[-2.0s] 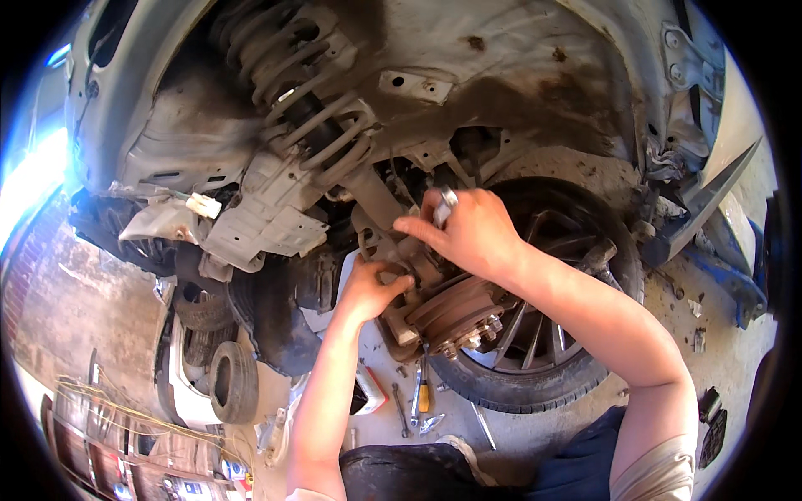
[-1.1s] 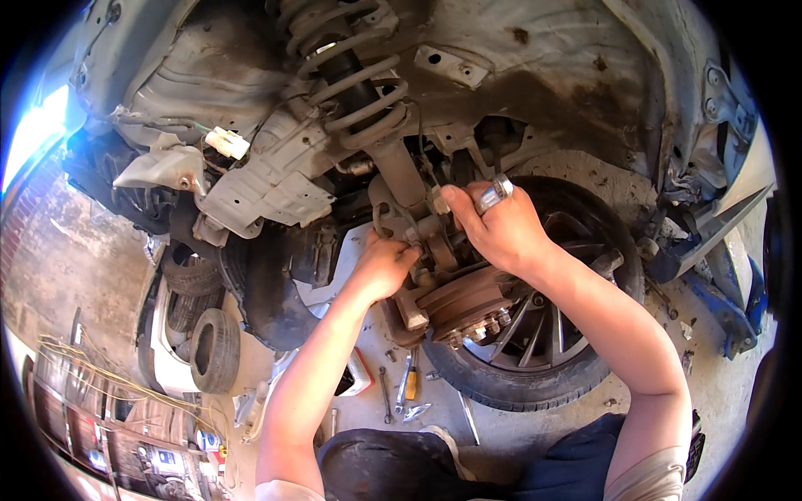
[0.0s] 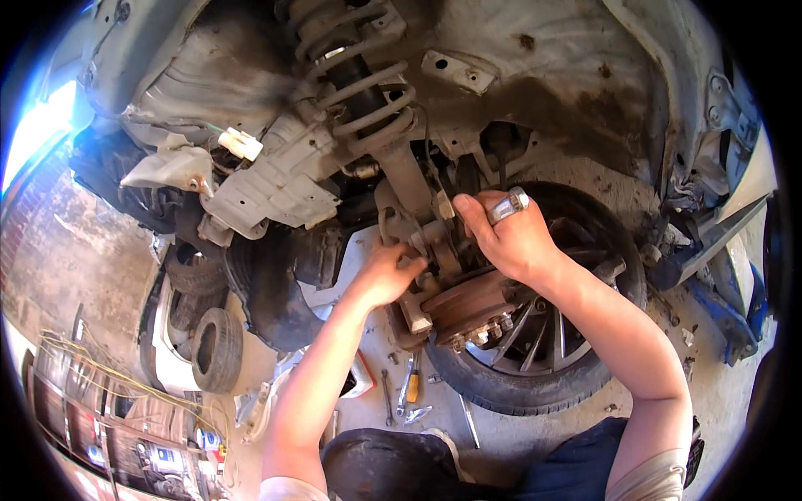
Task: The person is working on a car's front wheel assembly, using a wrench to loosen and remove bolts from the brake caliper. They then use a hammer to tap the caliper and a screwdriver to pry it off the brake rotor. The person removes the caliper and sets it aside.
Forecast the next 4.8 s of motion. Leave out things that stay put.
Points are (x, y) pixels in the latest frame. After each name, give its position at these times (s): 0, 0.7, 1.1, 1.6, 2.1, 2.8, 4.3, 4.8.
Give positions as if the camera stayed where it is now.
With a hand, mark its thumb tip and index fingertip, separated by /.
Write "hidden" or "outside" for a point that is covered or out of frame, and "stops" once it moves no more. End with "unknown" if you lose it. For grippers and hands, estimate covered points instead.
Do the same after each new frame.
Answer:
chrome socket wrench: (506, 207) (517, 202) (519, 200) (514, 192) (509, 205) (578, 267) hidden hidden
left hand: (419, 254)/(414, 260) (424, 264)/(416, 260) (419, 260)/(415, 253) (412, 254)/(410, 247) (402, 257)/(404, 251) (391, 259)/(392, 252) (461, 352)/(462, 339) (477, 332)/(485, 325)
right hand: (461, 201)/(481, 227) (460, 199)/(483, 222) (462, 198)/(484, 221) (458, 195)/(478, 222) (459, 211)/(478, 226) (613, 213)/(601, 257) (536, 426)/(545, 418) (571, 327)/(573, 319)

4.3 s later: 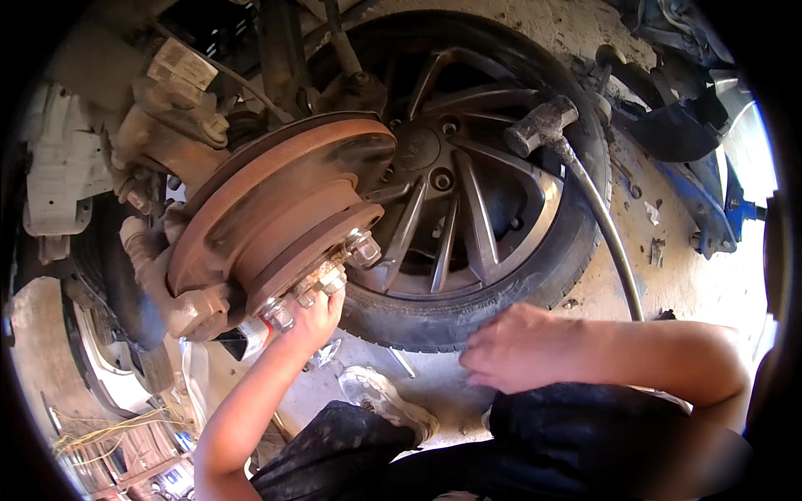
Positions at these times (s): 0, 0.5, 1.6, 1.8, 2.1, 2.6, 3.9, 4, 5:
yellow-handled screwdriver: (307, 320) (307, 320) (307, 320) (307, 320) (307, 320) (307, 320) (345, 367) (353, 374) (462, 230)
left hand: (337, 278)/(332, 258) (354, 239)/(364, 224) (299, 281)/(278, 266) (277, 265)/(278, 256) (268, 252)/(295, 246) (281, 252)/(271, 243) (350, 398)/(356, 389) (358, 408)/(363, 394) (380, 407)/(381, 399)
right hand: (477, 372)/(487, 354) (497, 213)/(498, 198) (510, 224)/(512, 212) (514, 224)/(513, 210) (524, 224)/(515, 203) (543, 191)/(535, 173) (341, 388)/(362, 375) (341, 390)/(362, 379) (461, 282)/(440, 234)

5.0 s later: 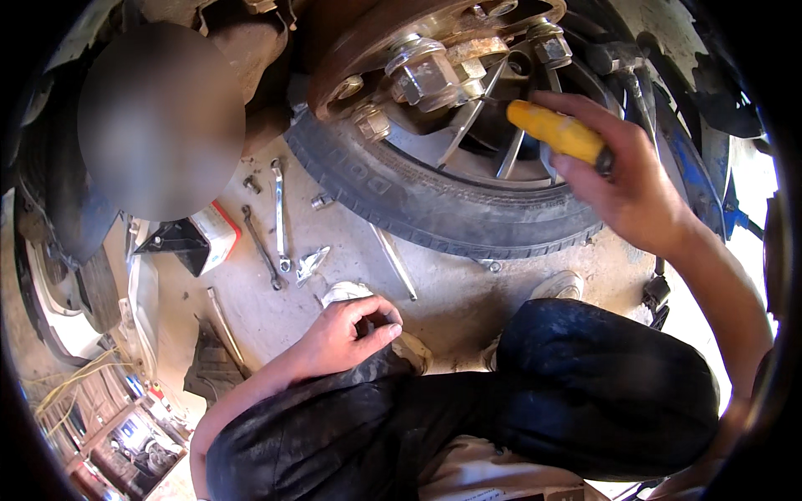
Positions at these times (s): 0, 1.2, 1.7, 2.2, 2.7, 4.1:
right hand: (568, 162)/(549, 105) (448, 108)/(477, 76) (457, 118)/(478, 100) (448, 133)/(463, 117) (440, 118)/(467, 113) (456, 109)/(469, 89)

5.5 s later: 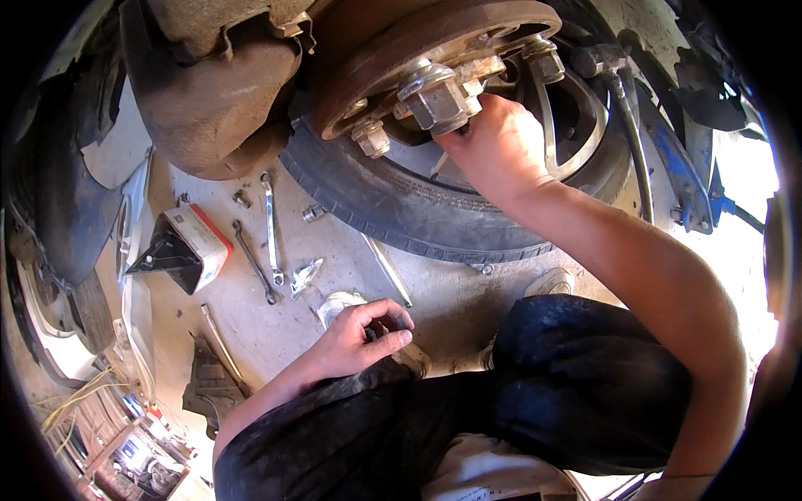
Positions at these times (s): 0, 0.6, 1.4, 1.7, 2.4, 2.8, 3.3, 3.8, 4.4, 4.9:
yellow-handled screwdriver: hidden hidden (483, 92) (545, 78) (632, 97) (663, 121) (540, 125) (507, 132) (492, 126) (574, 120)
left hand: (408, 338)/(408, 328) (403, 338)/(402, 327) (431, 246)/(436, 196) (420, 156)/(406, 128) (384, 124)/(377, 119) (424, 89)/(394, 99) (415, 91)/(398, 107) (425, 135)/(400, 129) (363, 208)/(335, 157) (322, 232)/(300, 185)
right hand: (433, 124)/(460, 124) (447, 121)/(464, 110) (473, 104)/(483, 100) (569, 90)/(557, 92) (653, 111)/(634, 98) (686, 127)/(666, 117) (555, 157)/(546, 117) (520, 161)/(510, 120) (503, 149)/(496, 112) (603, 122)/(592, 103)

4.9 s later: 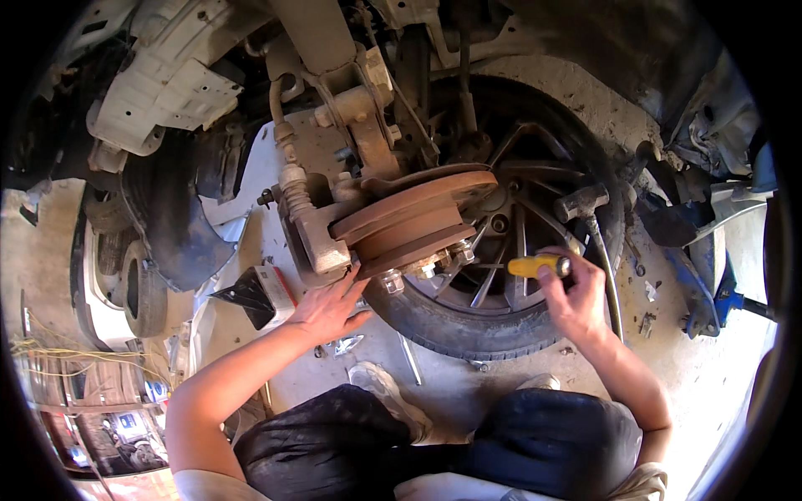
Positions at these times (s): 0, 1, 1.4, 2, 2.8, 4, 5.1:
yellow-handled screwdriver: (525, 267) (469, 257) (472, 261) (494, 250) (524, 235) (458, 392) (464, 379)
left hand: (365, 316)/(357, 282) (356, 271)/(374, 266) (359, 260)/(379, 255) (354, 259)/(378, 252) (360, 263)/(378, 260) (403, 294)/(398, 285) (363, 304)/(356, 298)
right hand: (545, 267)/(546, 251) (474, 261)/(484, 244) (460, 261)/(473, 241) (459, 256)/(464, 235) (544, 226)/(545, 241) (461, 376)/(472, 379) (496, 343)/(469, 339)

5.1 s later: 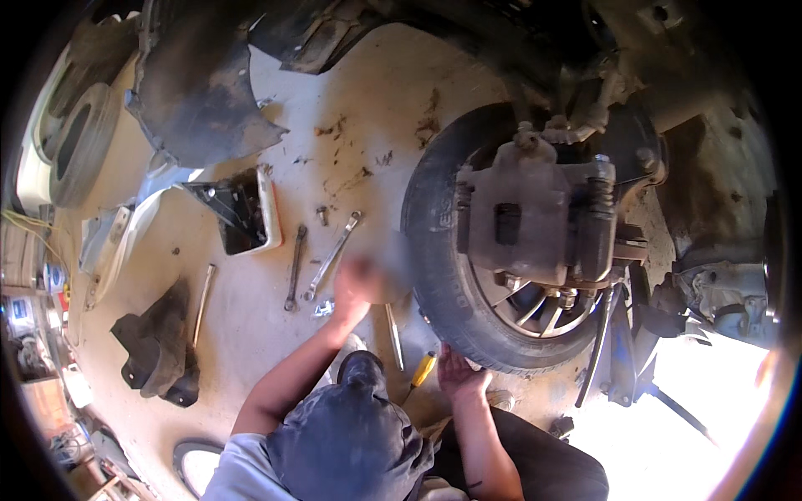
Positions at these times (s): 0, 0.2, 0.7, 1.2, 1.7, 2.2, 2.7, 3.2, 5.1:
short chrome socket: hidden (381, 258) (402, 340) (471, 351) (343, 256) (338, 263) (344, 264) (351, 243) (360, 267)
left hand: (382, 271)/(373, 260) (378, 267)/(384, 256) (368, 356)/(408, 321) (452, 362)/(469, 340) (357, 268)/(344, 256) (345, 273)/(340, 258) (349, 274)/(347, 256) (360, 255)/(359, 232) (362, 284)/(359, 260)
right hand: (486, 353)/(461, 341) (447, 334)/(413, 334) (587, 322)/(556, 331) (705, 219)/(679, 231) (623, 178)/(614, 162) (596, 171)/(580, 172) (591, 175)/(584, 165) (597, 166)/(584, 187) (601, 181)/(593, 191)

